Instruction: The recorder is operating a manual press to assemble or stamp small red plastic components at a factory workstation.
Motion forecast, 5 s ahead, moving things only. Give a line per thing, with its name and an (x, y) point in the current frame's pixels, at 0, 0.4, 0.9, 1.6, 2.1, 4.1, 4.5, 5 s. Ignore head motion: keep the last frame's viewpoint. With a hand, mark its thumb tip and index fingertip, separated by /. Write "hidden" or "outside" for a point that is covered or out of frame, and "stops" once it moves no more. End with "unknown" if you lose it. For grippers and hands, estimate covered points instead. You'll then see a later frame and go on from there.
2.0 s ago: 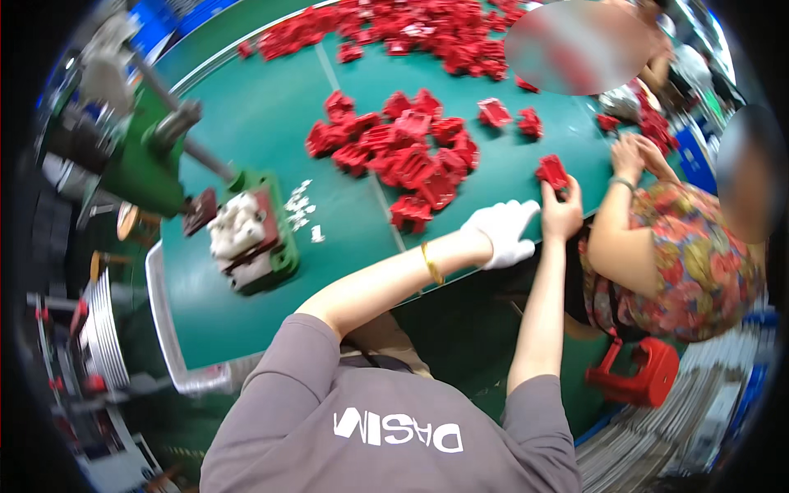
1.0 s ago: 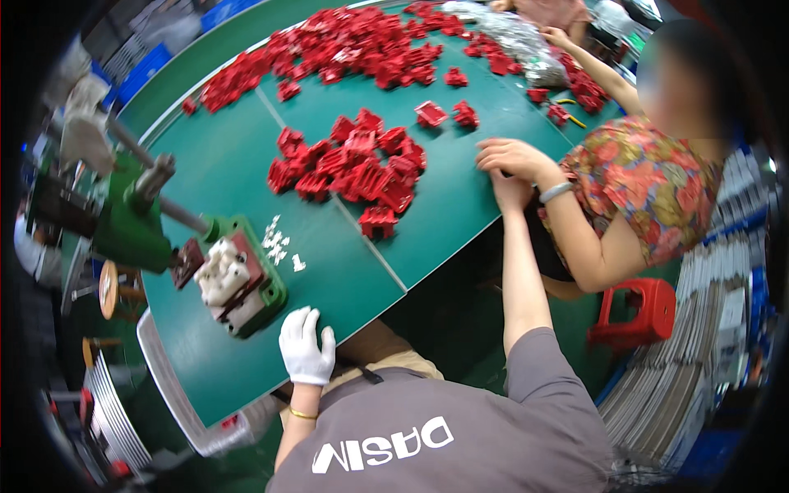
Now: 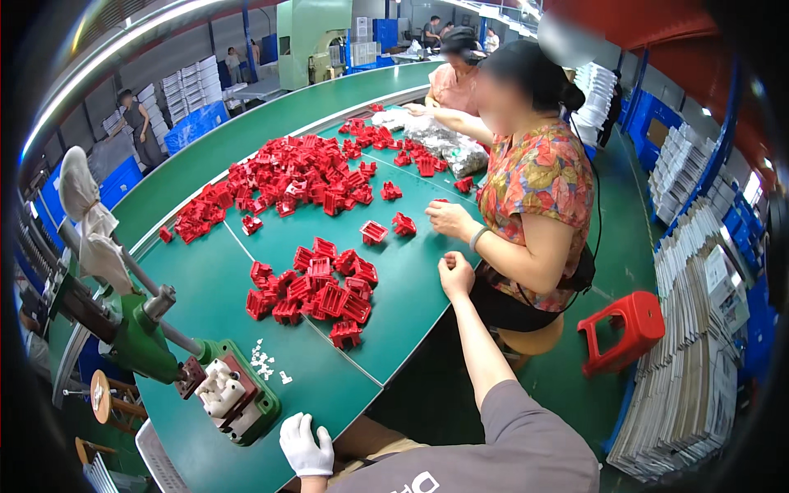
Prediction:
red plastic housing: (374, 232) (374, 232) (369, 230) (268, 424) (253, 446) (218, 389) stops
cloth-wrapped press lever: (86, 210) (86, 210) (86, 210) (86, 210) (86, 210) hidden (178, 447) (192, 450)
left hand: (320, 431)/(307, 419) (323, 425)/(311, 413) (326, 430)/(314, 420) (283, 444)/(251, 415) (265, 461)/(241, 432) (235, 415)/(203, 392) (234, 410)/(203, 389) (208, 388)/(197, 365)
right hand: (439, 258)/(445, 257) (417, 256)/(421, 250) (368, 235)/(376, 222) (286, 431)/(267, 408) (272, 454)/(246, 429) unknown

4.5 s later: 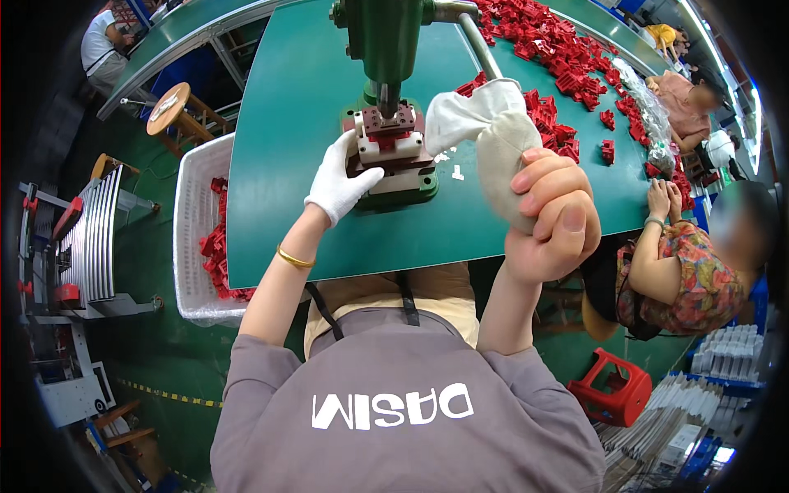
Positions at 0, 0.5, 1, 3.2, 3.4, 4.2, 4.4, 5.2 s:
red plastic housing: (387, 143) (387, 143) (387, 143) (392, 128) (394, 123) hidden hidden hidden
red plastic housing: (496, 127) (496, 127) (496, 127) (496, 127) (496, 127) (487, 132) (465, 150) (434, 193)
cloth-wrapped press lever: (508, 154) (518, 188) (530, 211) hidden hidden hidden hidden hidden
left hand: (378, 172)/(350, 133) (372, 133)/(372, 105) (367, 134)/(383, 105) (400, 147)/(395, 117) (399, 136)/(393, 106) (199, 242)/(189, 238) (345, 218)/(337, 186) (411, 192)/(409, 167)
right hand: (569, 214)/(534, 223) (574, 205)/(542, 221) (619, 170)/(562, 193) unknown

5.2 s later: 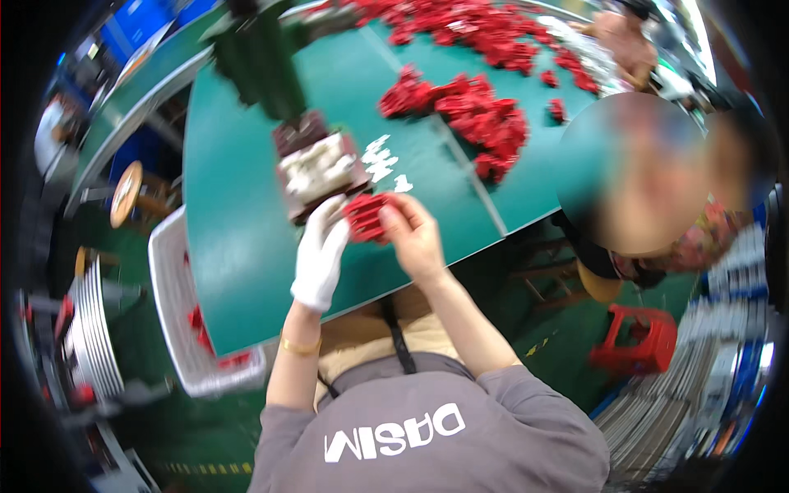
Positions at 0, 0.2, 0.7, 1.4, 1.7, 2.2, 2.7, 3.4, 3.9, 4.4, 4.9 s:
red plastic housing: (367, 217) (340, 236) (290, 195) (292, 168) (296, 171) (299, 170) stops
left hand: (344, 224)/(338, 199) (347, 256)/(322, 213) (296, 213)/(272, 176) (295, 183)/(279, 154) (296, 192)/(282, 156) (295, 190)/(283, 152) (272, 220)/(254, 188) (283, 277)/(268, 249) (306, 288)/(291, 257) (315, 319)/(293, 290) (297, 294)/(287, 286)
right hand: (382, 210)/(377, 196) (347, 233)/(347, 213) (372, 225)/(376, 211) (364, 242)/(367, 232) (363, 242)/(367, 231) (363, 242)/(368, 231) (377, 224)/(379, 214) outside outside (608, 373)/(677, 338) (412, 219)/(420, 210)

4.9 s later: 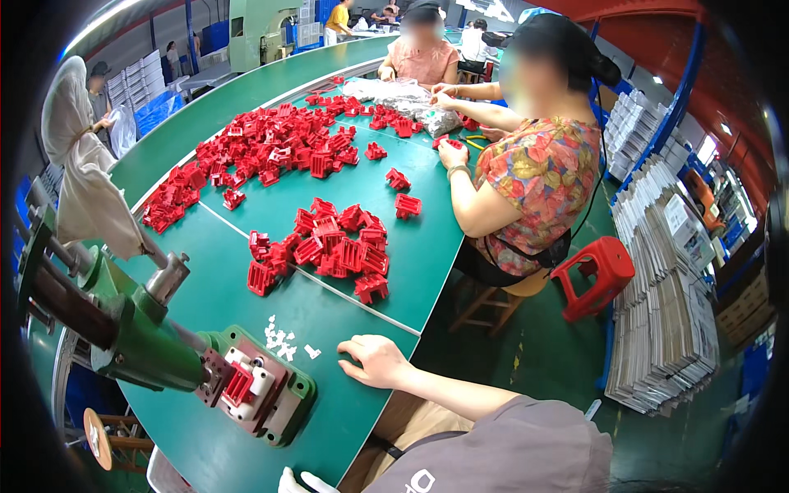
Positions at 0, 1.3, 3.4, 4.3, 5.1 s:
red plastic housing: (237, 385) (237, 385) (237, 385) (241, 388) (245, 446)
cloth-wrapped press lever: (80, 154) (80, 154) hidden (282, 367) (311, 364)
left hand: (300, 472)/(288, 470) (304, 471)/(289, 472) (309, 470)/(292, 468) (245, 379)/(215, 351) unknown

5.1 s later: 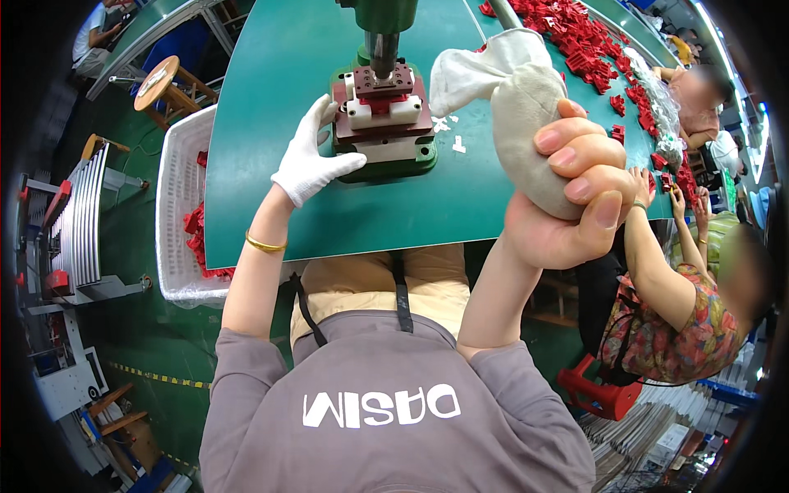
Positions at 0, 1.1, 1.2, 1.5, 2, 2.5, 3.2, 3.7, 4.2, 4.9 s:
red plastic housing: (380, 106) (379, 79) (380, 76) (374, 119) (387, 189) (394, 199) (192, 189) hidden hidden hidden
red plastic housing: (547, 163) (547, 163) (547, 163) (547, 163) (547, 163) (547, 163) (547, 163) (519, 160) (417, 186) (399, 203)
right hand: (611, 199)/(567, 188) outside outside (431, 152)/(423, 133) (404, 180)/(389, 164) (401, 194)/(398, 175) (518, 169)/(534, 160) (509, 177)/(530, 170) (411, 215)/(437, 181) (417, 198)/(409, 184)

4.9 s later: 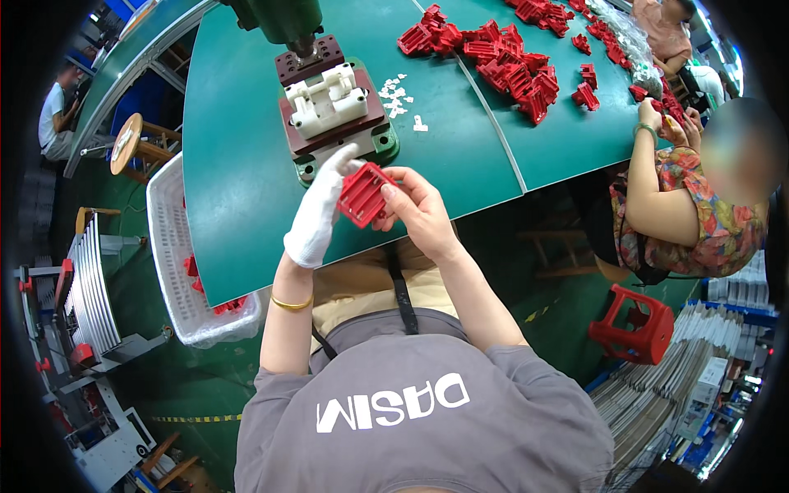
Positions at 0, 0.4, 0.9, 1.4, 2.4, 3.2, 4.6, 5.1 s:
red plastic housing: (366, 194) (356, 175) (324, 87) (323, 89) (308, 104) (308, 104) (294, 91) (329, 166)
left hand: (339, 173)/(354, 153) (364, 197)/(337, 149) (334, 103)/(322, 77) (332, 112)/(323, 78) (340, 241)/(320, 210) (350, 242)/(333, 213) (316, 109)/(295, 78) (347, 186)/(315, 143)
right hand: (386, 185)/(378, 173) (377, 188)/(374, 164) (369, 200)/(371, 187) (367, 205)/(368, 192) unknown

